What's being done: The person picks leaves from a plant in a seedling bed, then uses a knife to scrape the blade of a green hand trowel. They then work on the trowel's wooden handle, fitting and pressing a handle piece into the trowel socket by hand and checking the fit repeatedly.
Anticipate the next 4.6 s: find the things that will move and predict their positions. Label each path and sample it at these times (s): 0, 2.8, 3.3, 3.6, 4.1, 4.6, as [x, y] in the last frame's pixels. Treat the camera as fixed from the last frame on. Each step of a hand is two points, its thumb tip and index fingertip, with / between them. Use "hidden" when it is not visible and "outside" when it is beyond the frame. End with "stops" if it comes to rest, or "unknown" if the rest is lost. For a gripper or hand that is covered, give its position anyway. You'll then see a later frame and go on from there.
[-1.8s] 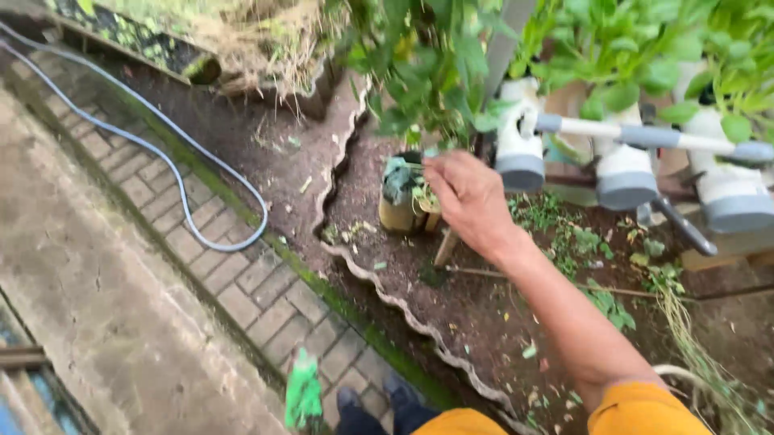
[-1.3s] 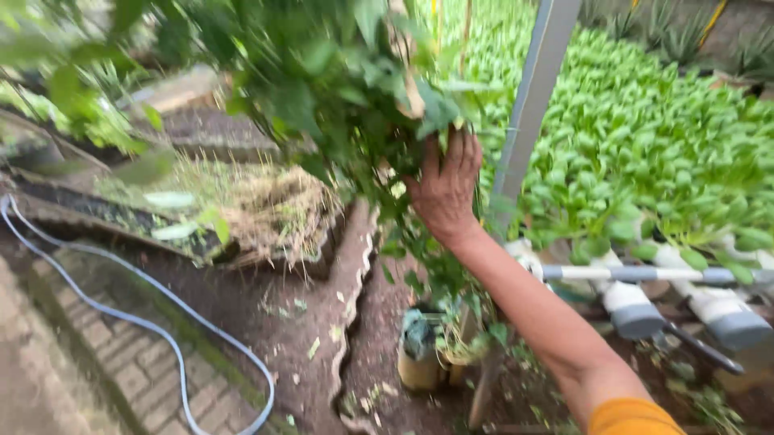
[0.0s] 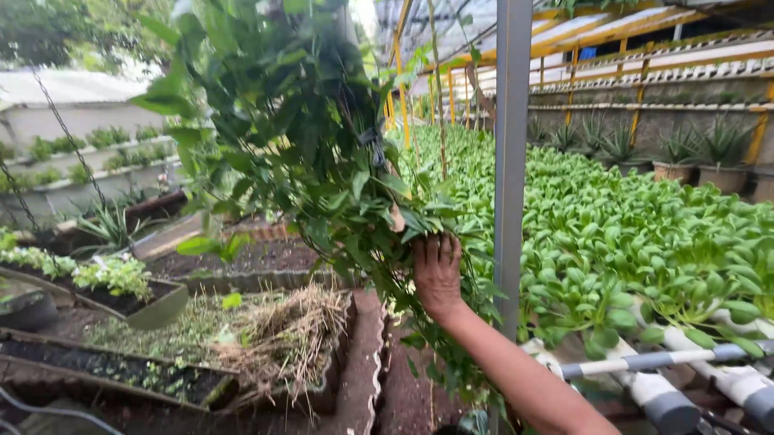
green hand trowel: hidden outside [375, 170] [369, 179] [375, 196] [337, 190]
left hand: [380, 272]/[371, 279] outside [377, 204]/[376, 186] [373, 200]/[382, 182] [383, 231]/[402, 201] [367, 236]/[373, 196]
right hand: [424, 261]/[423, 236] [405, 260]/[411, 234] [394, 313]/[405, 257] [431, 225]/[420, 222] [423, 230]/[421, 221] [432, 191]/[433, 176]

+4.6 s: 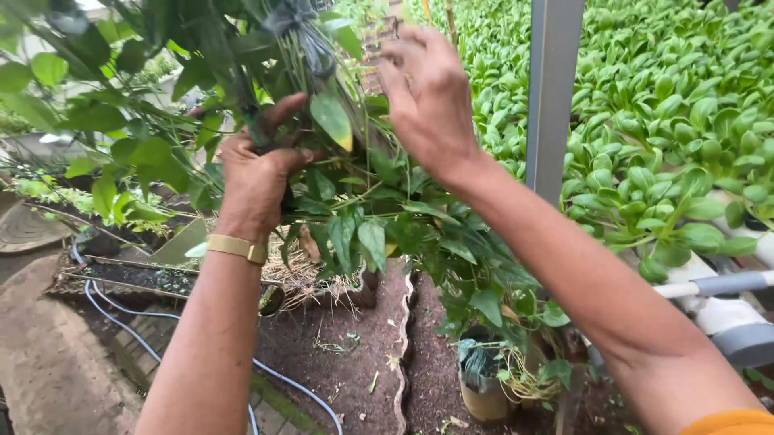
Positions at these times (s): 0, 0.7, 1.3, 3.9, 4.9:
green hand trowel: [246, 103] [149, 78] outside outside [536, 373]
long knife with black handle: hidden hidden hidden [758, 283] outside
left hand: [305, 156]/[300, 101] [255, 102]/[235, 53] [152, 157]/[144, 118] outside [539, 425]/[535, 422]
right hand: [378, 78]/[381, 53] outside outside [765, 320]/[766, 287] outside

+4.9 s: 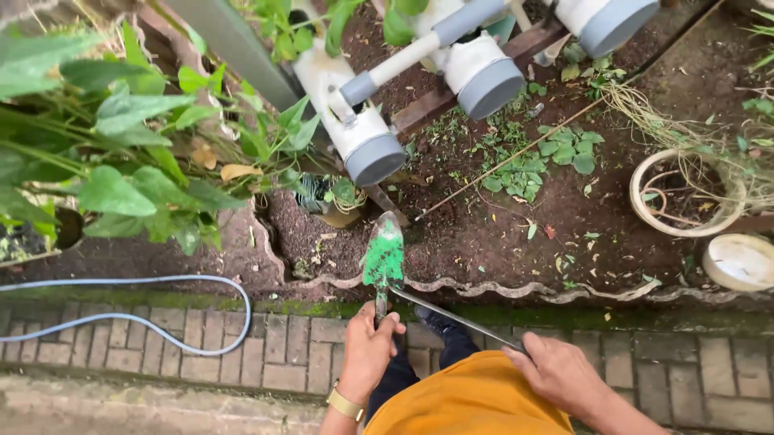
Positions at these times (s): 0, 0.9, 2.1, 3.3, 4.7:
green hand trowel: [383, 263] [395, 276] [403, 289] [391, 299] [403, 276]
long knife with black handle: [466, 323] [460, 269] [450, 270] [461, 252] [390, 297]
left hand: [394, 316]/[393, 311] [399, 329]/[398, 317] [386, 336]/[381, 310] [371, 363]/[362, 331] [375, 349]/[366, 318]
right hand: [511, 350]/[531, 350] [491, 321]/[513, 326] [490, 308]/[497, 329] [518, 296]/[532, 282] [456, 328]/[468, 317]

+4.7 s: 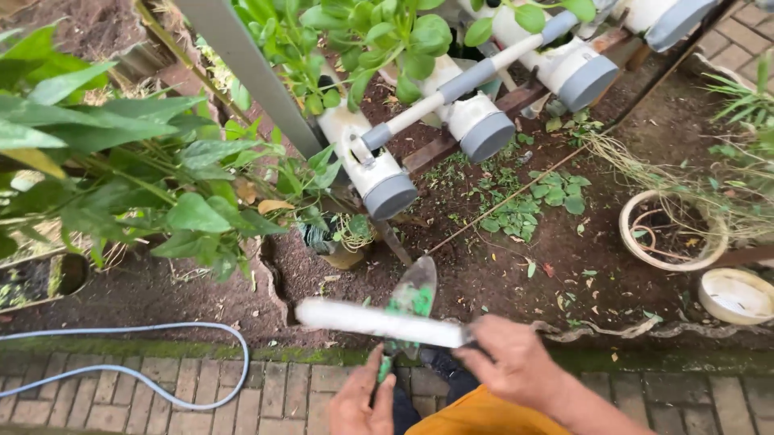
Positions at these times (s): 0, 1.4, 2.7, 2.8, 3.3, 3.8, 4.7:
green hand trowel: [409, 307] [391, 294] [387, 297] [387, 294] [394, 289] [389, 285] [415, 315]
long knife with black handle: [399, 326] [404, 311] [469, 307] [468, 312] [504, 323] [462, 322] [476, 359]
left hand: [384, 379]/[375, 349] [378, 356]/[366, 330] [368, 345]/[362, 319] [369, 346]/[361, 320] [377, 337]/[367, 321] [376, 334]/[368, 321] [385, 348]/[382, 328]
right hand: [462, 354]/[472, 343] [455, 351]/[467, 346] [522, 355]/[529, 342] [527, 352]/[534, 337] [523, 346]/[536, 336] [501, 368]/[516, 368] [538, 373]/[548, 348]

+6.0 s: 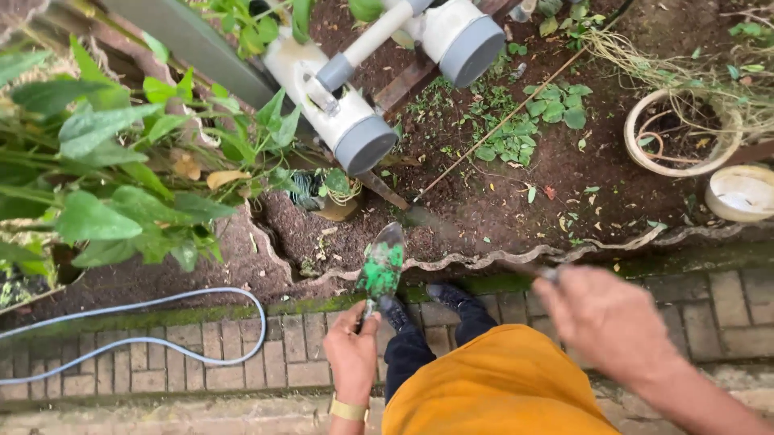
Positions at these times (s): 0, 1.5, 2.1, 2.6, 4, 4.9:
green hand trowel: [381, 269] [332, 186] [341, 189] [345, 198] [386, 286] [363, 296]
long knife with black handle: [490, 251] [397, 210] [380, 211] [347, 142] [368, 106] [349, 136]
left hand: [378, 315]/[367, 301] [317, 247]/[305, 226] [325, 256]/[313, 231] [325, 264]/[318, 239] [361, 344]/[413, 337] [385, 397]/[396, 381]
right hand: [535, 292]/[554, 293] [472, 272]/[475, 237] [436, 250]/[438, 222] [418, 243]/[425, 218] [406, 249]/[410, 239] [372, 267]/[375, 256]

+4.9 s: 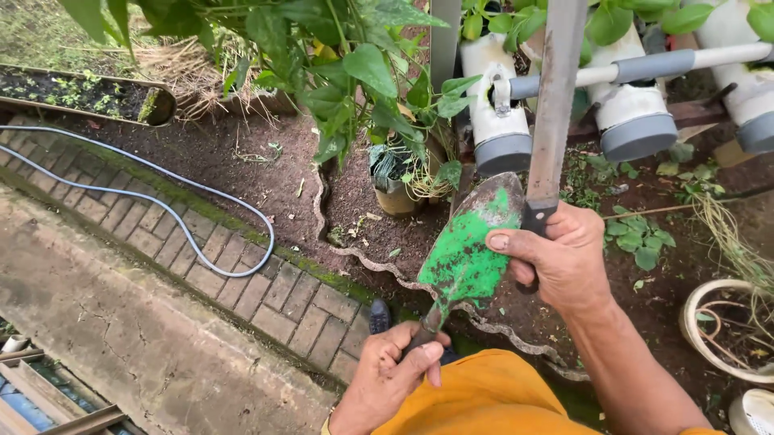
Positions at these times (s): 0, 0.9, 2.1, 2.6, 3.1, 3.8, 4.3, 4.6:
green hand trowel: [466, 256] [435, 230] hidden [495, 335] [548, 353] [545, 352] [542, 345] [540, 348]
long knife with black handle: [551, 127] [472, 158] [470, 363] [521, 376] [542, 343] [533, 336] [518, 331] [522, 333]
left hand: [432, 345]/[441, 341] [409, 295]/[432, 285] unknown
right hand: [496, 236]/[503, 228] [508, 265]/[500, 252] [484, 399]/[489, 392] [502, 400]/[506, 403] [526, 371]/[534, 372] [516, 365]/[521, 365] [513, 367]/[519, 371] [516, 369]/[520, 373]

